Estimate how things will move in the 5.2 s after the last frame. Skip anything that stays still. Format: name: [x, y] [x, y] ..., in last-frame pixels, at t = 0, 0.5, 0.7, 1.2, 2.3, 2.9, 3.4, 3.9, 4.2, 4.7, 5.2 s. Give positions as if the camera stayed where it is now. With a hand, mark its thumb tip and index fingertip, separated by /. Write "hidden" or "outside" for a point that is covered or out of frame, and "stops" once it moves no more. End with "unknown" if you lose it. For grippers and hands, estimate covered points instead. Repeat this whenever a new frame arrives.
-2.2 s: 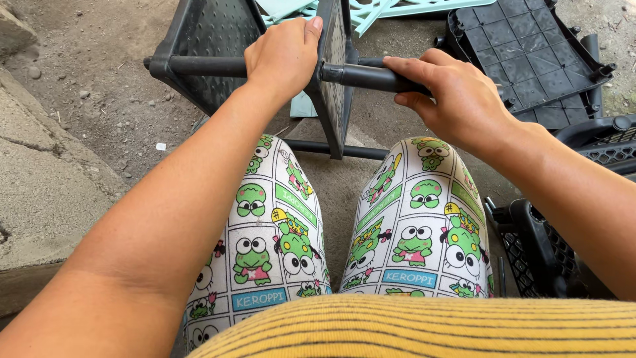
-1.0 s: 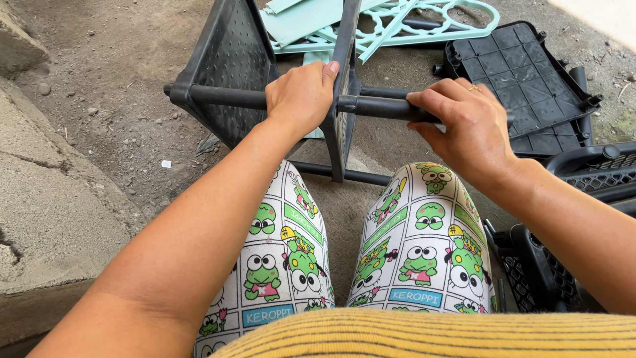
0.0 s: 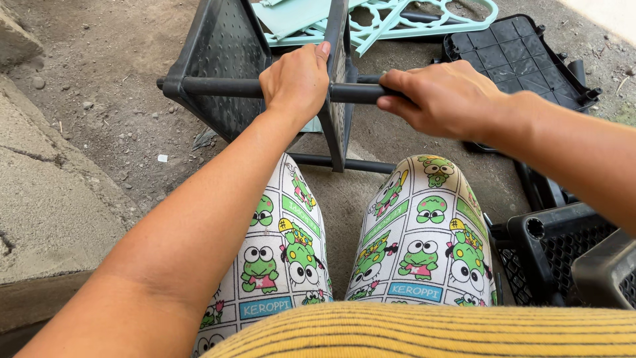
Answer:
black plastic tiered rack: [337, 80] [336, 78] [336, 78] [335, 84] [315, 74] [330, 48] [350, 49] [345, 62] [360, 58] [394, 65] [408, 68]
black plastic tube: [402, 95] [402, 90] [408, 100] [395, 110] [382, 38] [232, 41] [317, 50] [412, 69] [459, 56] [532, 83] [614, 52]
left hand: [324, 45]/[316, 69] [311, 45]/[305, 75] [316, 52]/[312, 78] [323, 59]/[316, 84] [297, 39]/[276, 50] [227, 57]/[247, 70] [309, 82]/[321, 96] [292, 56]/[234, 29] [292, 34]/[271, 17] [376, 99]/[369, 85] [465, 132]/[466, 109]
right hand: [383, 106]/[393, 91] [364, 121]/[370, 83] [366, 118]/[379, 90] [372, 134]/[377, 114] [388, 72]/[401, 32] [409, 59]/[410, 38] [347, 131]/[352, 72] [373, 109]/[391, 97] [421, 108]/[433, 88] [486, 101]/[519, 92] [497, 45]/[500, 70]

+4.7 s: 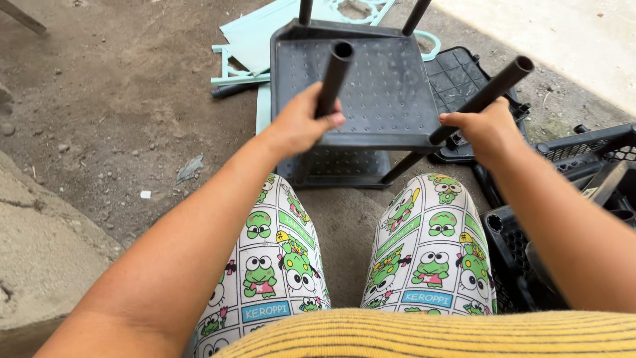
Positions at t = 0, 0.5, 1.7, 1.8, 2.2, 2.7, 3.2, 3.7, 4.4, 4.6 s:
black plastic tiered rack: [358, 89] [368, 96] [306, 93] [322, 92] [342, 114] [337, 113] [333, 97] stops
black plastic tube: [482, 99] [542, 74] hidden hidden hidden hidden hidden hidden hidden hidden
black plastic shelf tray: [462, 92] [462, 92] [462, 92] [462, 92] [462, 92] [462, 92] [462, 92] [462, 92] [543, 81] [560, 89]
left hand: [344, 121]/[336, 108] [428, 148]/[426, 126] unknown
right hand: [444, 117]/[472, 107] [446, 71]/[451, 92] [502, 16]/[494, 52] [502, 16]/[496, 52] [488, 32]/[490, 59] [437, 112]/[432, 99] [432, 147]/[439, 121] [427, 155]/[439, 123] [416, 136]/[426, 122] [415, 86]/[430, 77]

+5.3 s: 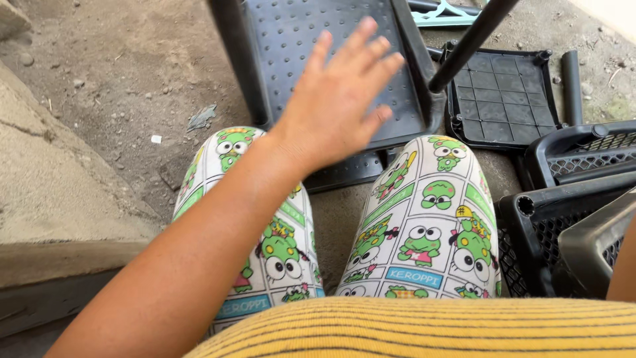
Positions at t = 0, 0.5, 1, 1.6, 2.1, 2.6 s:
black plastic tiered rack: [338, 65] [339, 72] [351, 76] outside hidden hidden
black plastic shelf tray: [510, 17] outside hidden hidden hidden hidden
left hand: [386, 114]/[397, 58] [266, 43]/[278, 35] [313, 36]/[293, 45] unknown

